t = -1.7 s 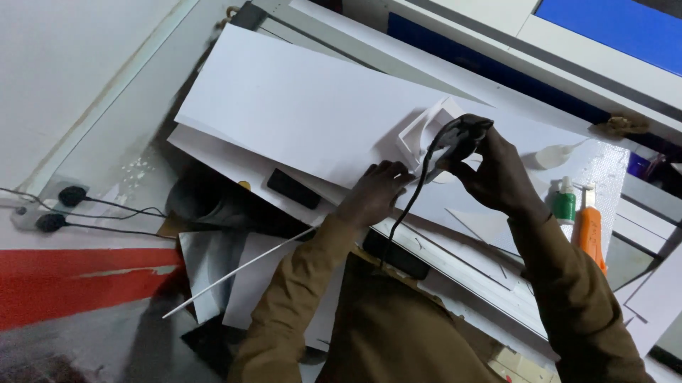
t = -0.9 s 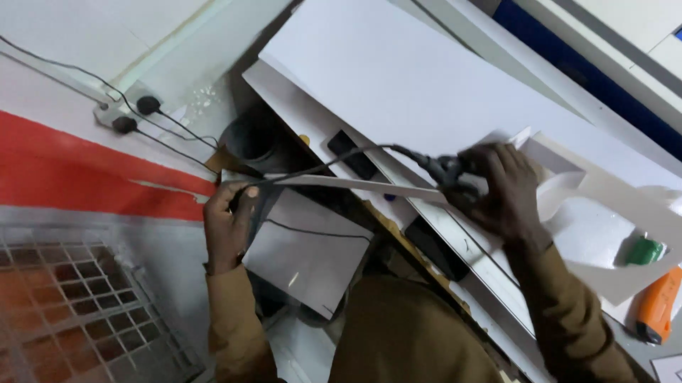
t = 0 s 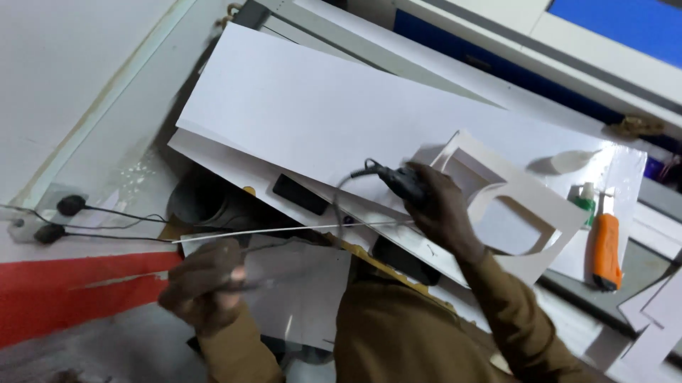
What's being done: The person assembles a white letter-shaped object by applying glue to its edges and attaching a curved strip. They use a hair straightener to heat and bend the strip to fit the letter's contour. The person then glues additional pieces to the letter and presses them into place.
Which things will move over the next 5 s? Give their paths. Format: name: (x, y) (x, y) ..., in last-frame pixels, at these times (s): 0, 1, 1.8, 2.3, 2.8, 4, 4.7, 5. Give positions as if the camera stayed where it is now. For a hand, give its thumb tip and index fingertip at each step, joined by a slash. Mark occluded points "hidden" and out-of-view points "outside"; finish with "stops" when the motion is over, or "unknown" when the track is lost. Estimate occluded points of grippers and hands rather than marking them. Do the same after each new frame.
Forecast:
black corded hair straightener: (407, 185) (340, 145) (347, 113) stops
white 3D letter with long side strip: (469, 179) (469, 179) (485, 167) (538, 194) (550, 210) (533, 141) (533, 141) (532, 149)
flat white letter cutout: (538, 218) (538, 218) (491, 265) (475, 280) (452, 276) (442, 221) stops
left hand: (233, 296)/(231, 279) (166, 117)/(162, 121) (411, 217)/(412, 218) (430, 219)/(430, 212) (423, 202)/(429, 204) (467, 163)/(470, 169) (476, 159)/(478, 163) (477, 163)/(478, 168)
right hand: (406, 198)/(406, 166) (375, 173)/(360, 142) (474, 205)/(471, 185) (482, 211)/(479, 203) (481, 217)/(486, 218) (479, 200)/(489, 176) (479, 203)/(485, 184) (478, 209)/(484, 189)

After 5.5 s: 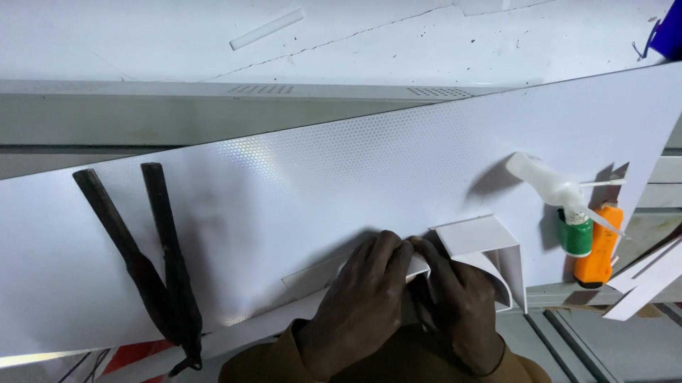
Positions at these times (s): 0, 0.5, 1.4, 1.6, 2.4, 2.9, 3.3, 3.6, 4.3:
white 3D letter with long side strip: (477, 255) (476, 255) (478, 256) (478, 256) (479, 261) (464, 282) (472, 290) (470, 293) (473, 283)
translucent white glue bottle: (543, 180) (543, 180) (543, 180) (543, 180) (543, 180) (543, 180) (552, 172) (562, 314) (435, 319)
left hand: (387, 289)/(413, 250) (373, 279)/(399, 248) (416, 281)/(426, 262) (414, 280)/(412, 274) (406, 274)/(410, 265) (409, 274)/(410, 249) (416, 276)/(416, 247) (413, 275)/(398, 270) (412, 269)/(414, 241)
right hand: (416, 281)/(420, 242) (419, 277)/(418, 241) (411, 276)/(419, 235) (420, 276)/(430, 266) (422, 274)/(423, 253) (529, 323)/(527, 298) (554, 215)/(577, 185) outside/(589, 311) (431, 340)/(443, 345)

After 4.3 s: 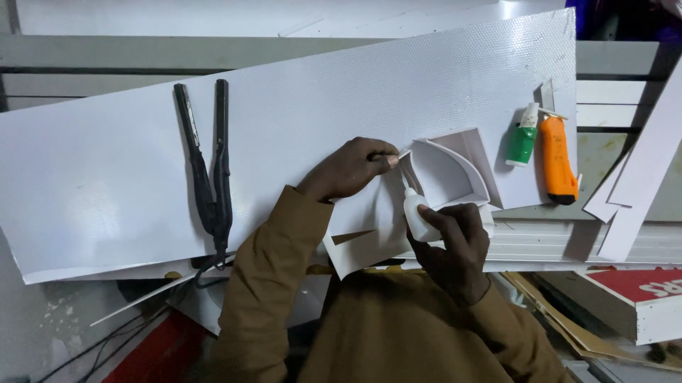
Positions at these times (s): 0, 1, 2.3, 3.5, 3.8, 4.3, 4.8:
white 3D letter with long side strip: (448, 179) (445, 175) (430, 181) (421, 223) (443, 181) (446, 177) (423, 197)
translucent white glue bottle: (421, 216) (408, 203) (432, 207) (336, 221) (439, 123) (445, 83) (445, 83)
left hand: (395, 158)/(399, 155) (395, 161)/(400, 158) (362, 161)/(358, 131) (299, 246)/(269, 208) (371, 202)/(360, 178) (379, 166)/(374, 170) (361, 163)/(371, 170)
right hand: (415, 219)/(422, 207) (400, 208)/(405, 195) (411, 213)/(441, 178) (320, 233)/(325, 212) (424, 134)/(432, 107) (454, 138)/(461, 118) (418, 162)/(439, 162)

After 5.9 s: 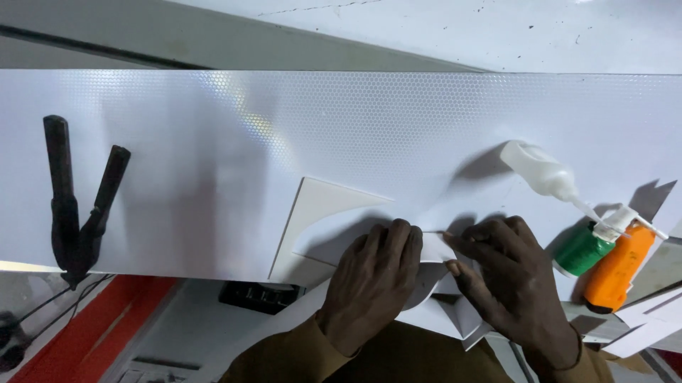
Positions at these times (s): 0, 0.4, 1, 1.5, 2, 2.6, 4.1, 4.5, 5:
white 3D letter with long side strip: (442, 293) (440, 293) (440, 291) (443, 293) (442, 291) (443, 297) (435, 300) (434, 292) (428, 286)
flat white letter cutout: (309, 213) (309, 213) (309, 213) (309, 213) (309, 213) (309, 213) (309, 213) (307, 201) (304, 187)
left hand: (401, 242)/(408, 240) (454, 260)/(410, 246) (406, 240)/(408, 244) (451, 251)/(414, 249) (450, 250)/(414, 253) (441, 248)/(418, 245) (401, 271)/(400, 253) (378, 264)/(387, 256) (380, 255)/(393, 247)
right hand: (452, 265)/(444, 234) (451, 262)/(444, 236) (450, 263)/(445, 233) (450, 264)/(444, 235) (452, 262)/(442, 232) (451, 263)/(434, 233) (430, 253)/(434, 245) (434, 259)/(433, 235) (448, 254)/(436, 223)

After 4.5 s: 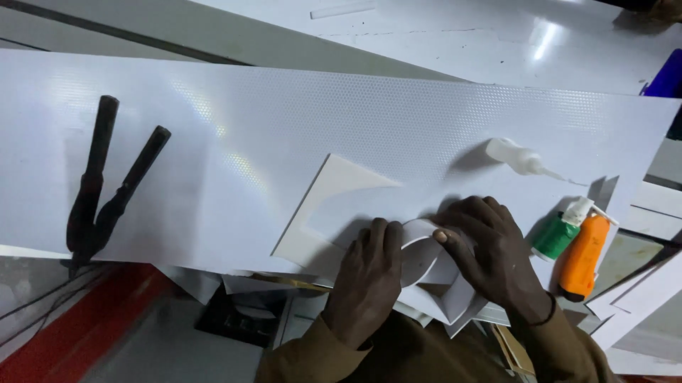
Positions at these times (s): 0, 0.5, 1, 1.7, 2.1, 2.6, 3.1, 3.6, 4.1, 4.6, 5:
white 3D letter with long side strip: (435, 274) (430, 261) (427, 261) (427, 260) (426, 259) (439, 264) (447, 276) (442, 282) (434, 281) stops
flat white letter cutout: (320, 194) (321, 176) stops
translucent white glue bottle: (514, 156) (514, 156) (514, 156) (514, 156) (514, 156) (514, 156) (522, 180) (484, 291) (458, 263) (457, 265) (452, 269)
left hand: (386, 246)/(394, 239) (388, 236)/(400, 230) (387, 249)/(398, 235) (393, 248)/(400, 228) (393, 248)/(401, 233) (401, 248)/(408, 220) (402, 243)/(408, 219) (433, 238)/(407, 229) (402, 231)/(406, 228) (397, 237)/(406, 229) (399, 243)/(409, 221)
right hand: (438, 235)/(435, 219) (450, 229)/(437, 209) (448, 230)/(435, 210) (446, 235)/(436, 212) (445, 231)/(429, 207) (480, 227)/(480, 225) (507, 195)/(522, 153) (477, 306)/(497, 291) (450, 271)/(461, 261) (446, 269)/(462, 265) (437, 280)/(452, 262)

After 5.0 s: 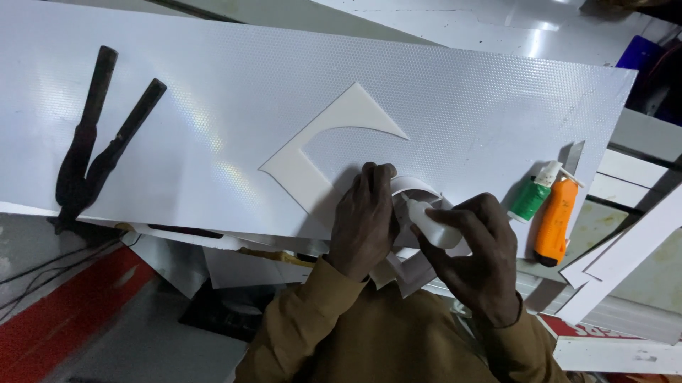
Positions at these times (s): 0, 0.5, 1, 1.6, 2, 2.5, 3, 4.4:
white 3D letter with long side strip: (413, 236) (427, 233) (428, 238) (425, 240) (420, 239) (419, 237) (416, 233) (400, 209)
translucent white glue bottle: (433, 223) (486, 172) (440, 151) stops
small green spray bottle: (531, 198) (531, 198) (535, 196) (477, 233) (460, 219) (457, 219) (490, 173) (490, 173)
left hand: (384, 202)/(394, 180) (389, 204)/(395, 176) (384, 198)/(393, 176) (387, 199)/(395, 177) (397, 201)/(395, 173) (398, 203)/(395, 173) (376, 199)/(382, 170) (410, 201)/(381, 177)
right hand: (418, 229)/(432, 208) (465, 185)/(488, 161) (533, 192)/(581, 173) (487, 235)/(455, 230) (465, 203)/(453, 225) (464, 204)/(451, 226) (466, 206)/(473, 211) (427, 199)/(419, 181)

